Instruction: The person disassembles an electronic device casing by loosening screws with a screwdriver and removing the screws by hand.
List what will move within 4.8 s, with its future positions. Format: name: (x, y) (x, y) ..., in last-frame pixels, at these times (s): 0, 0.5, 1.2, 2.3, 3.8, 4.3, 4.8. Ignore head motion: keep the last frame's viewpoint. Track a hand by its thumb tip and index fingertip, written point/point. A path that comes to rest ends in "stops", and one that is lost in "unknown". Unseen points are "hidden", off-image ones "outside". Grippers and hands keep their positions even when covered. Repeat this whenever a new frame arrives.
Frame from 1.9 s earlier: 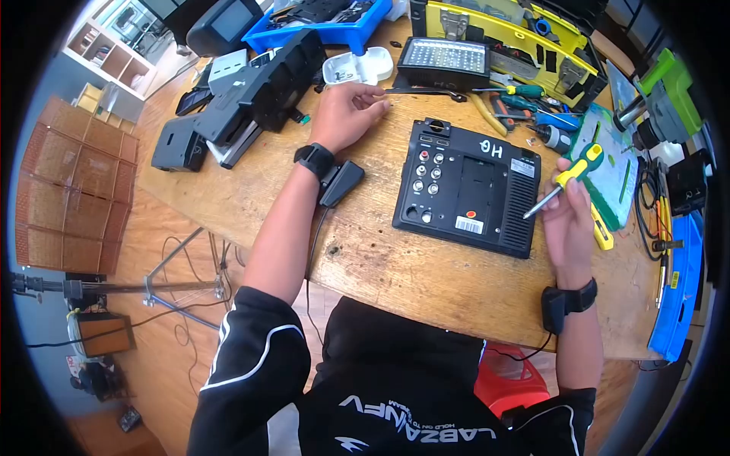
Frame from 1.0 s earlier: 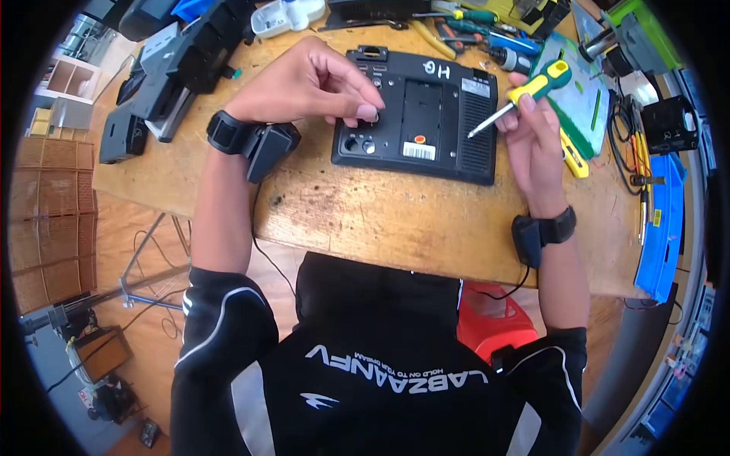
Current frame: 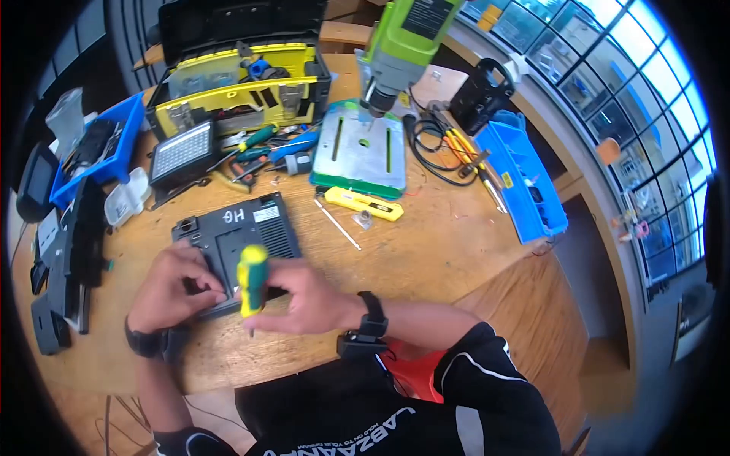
green and yellow screwdriver: (252, 279) (241, 274) (218, 240) (227, 241) (217, 257) (218, 252) (216, 261)
right hand: (249, 324)/(245, 295) (243, 317)/(245, 292) (207, 273)/(205, 239) (220, 272)/(214, 241) (211, 301)/(203, 267) (214, 294)/(203, 258) (213, 301)/(199, 264)

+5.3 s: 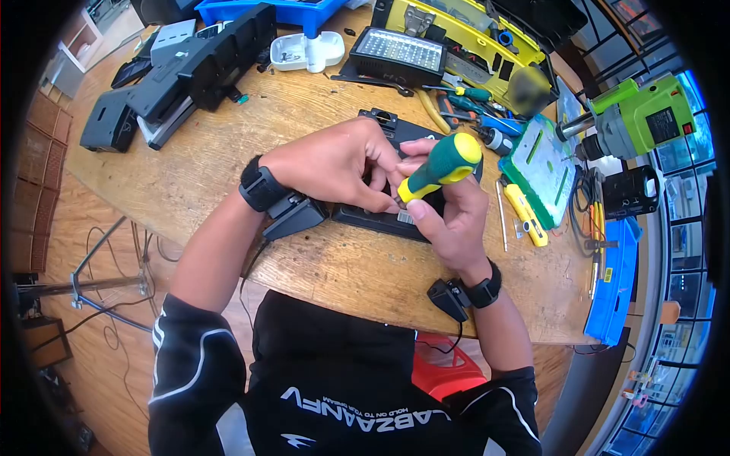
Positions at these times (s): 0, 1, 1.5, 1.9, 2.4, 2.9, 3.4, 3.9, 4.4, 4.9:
green and yellow screwdriver: (433, 171) (432, 170) (484, 167) (511, 156) (496, 149) (494, 148) (490, 153) (484, 156) (468, 161) (462, 163)
left hand: (387, 210)/(389, 199) (387, 207)/(377, 196) (336, 77)/(328, 87) (331, 88)/(325, 80) (331, 94)/(326, 88) (337, 80)/(338, 80) (418, 140)/(419, 134) (442, 180)/(436, 169) stops
right hand: (396, 213)/(406, 170) (411, 203)/(411, 173) (476, 181)/(459, 167) (512, 156)/(498, 151) (499, 148)/(477, 134) (495, 149)/(474, 145) (502, 150)/(491, 146) stops

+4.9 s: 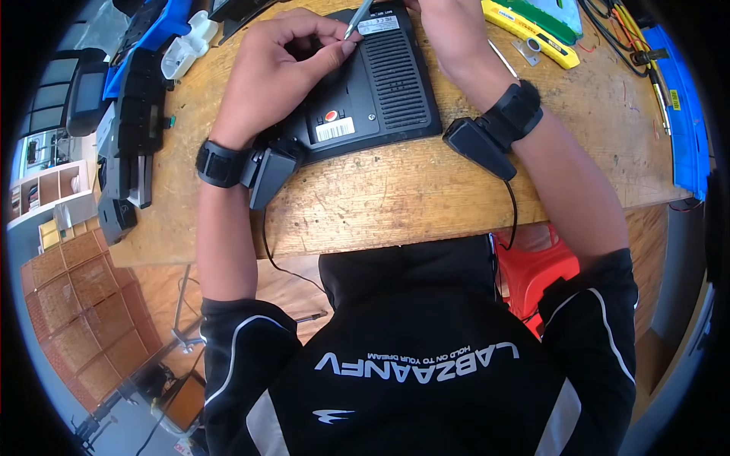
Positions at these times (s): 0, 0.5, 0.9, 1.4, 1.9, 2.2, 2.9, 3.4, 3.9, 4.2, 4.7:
green and yellow screwdriver: (362, 11) (366, 3) (365, 10) (364, 18) outside outside outside (332, 0) (349, 4) (346, 7) (322, 7)
left hand: (349, 47)/(347, 35) (350, 53)/(349, 38) (350, 49)/(351, 32) (334, 51)/(346, 31) (347, 47)/(335, 34) (345, 46)/(347, 33) (353, 41)/(347, 24) (342, 37)/(342, 23) (342, 43)/(344, 27) (339, 46)/(343, 29) (336, 47)/(335, 29)
right hand: outside outside outside outside (323, 17)/outside (334, 26)/(336, 2) (335, 13)/(351, 8) (335, 14)/(352, 15) (339, 17)/(338, 11) (333, 31)/(345, 16) (335, 21)/(346, 12)

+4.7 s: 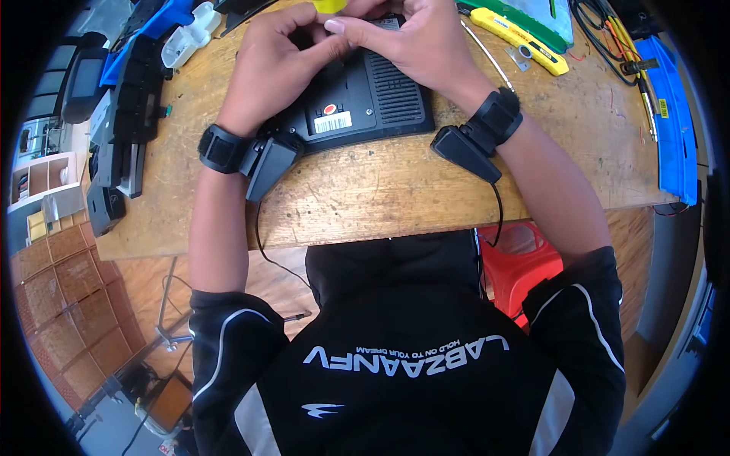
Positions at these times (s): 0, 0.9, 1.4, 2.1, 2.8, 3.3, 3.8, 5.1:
green and yellow screwdriver: (330, 6) (336, 2) (353, 0) outside outside outside outside outside
left hand: (338, 45)/(338, 28) (350, 36)/(349, 24) (345, 37)/(343, 23) (250, 30)/(233, 67) (260, 29)/(241, 81) (326, 22)/(335, 11) (352, 24)/(348, 19) (346, 29)/(348, 13)
right hand: (341, 19)/(351, 12) (344, 7)/outside (342, 2)/outside outside/(395, 5) outside outside (341, 9)/outside (333, 21)/outside

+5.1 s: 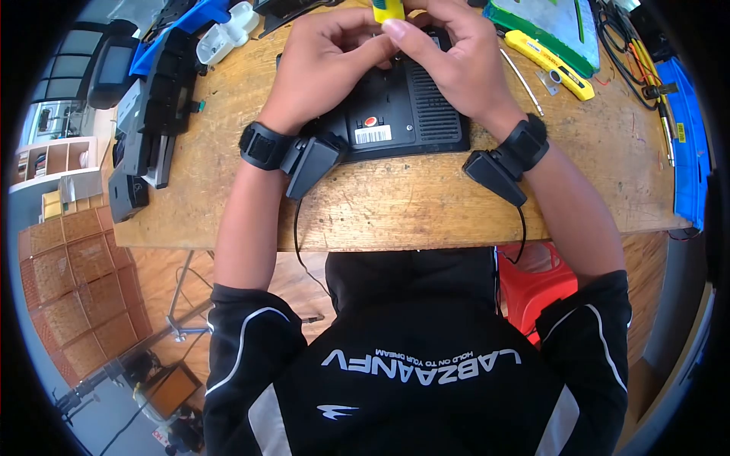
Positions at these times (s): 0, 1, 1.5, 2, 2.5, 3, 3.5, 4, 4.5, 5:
green and yellow screwdriver: (388, 10) (377, 9) (404, 10) outside outside outside outside outside outside outside
left hand: (392, 44)/(393, 28) (384, 40)/(383, 21) (392, 62)/(389, 40) (399, 58)/(389, 47) (396, 45)/(374, 45) (243, 51)/(242, 53) (228, 36)/(228, 40) (300, 51)/(288, 57) (320, 59)/(310, 49) (341, 54)/(333, 39)
right hand: (381, 35)/(383, 3) (377, 39)/outside (398, 22)/(396, 3) outside outside outside outside (412, 8)/(413, 10) outside (384, 18)/(385, 17)

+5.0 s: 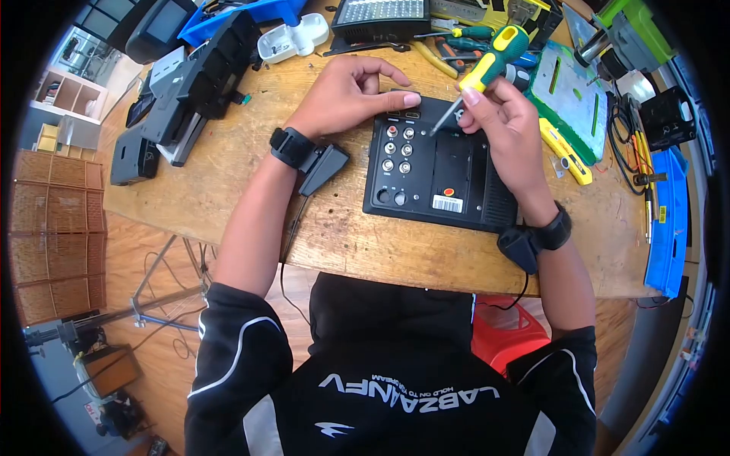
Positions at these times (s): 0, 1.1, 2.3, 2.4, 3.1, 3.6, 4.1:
green and yellow screwdriver: (485, 68) (489, 76) (421, 60) (424, 60) (439, 70) (427, 64) (417, 58)
left hand: (409, 103)/(402, 86) (427, 107)/(431, 98) (418, 110)/(417, 96) (418, 110)/(418, 96) (423, 114)/(424, 99) (425, 114)/(420, 98) (425, 108)/(413, 99)
right hand: (465, 91)/(459, 87) (462, 98)/(456, 88) (455, 102)/(447, 76) (455, 101)/(447, 74) (457, 120)/(446, 104) (447, 133)/(430, 88) (443, 143)/(423, 90)

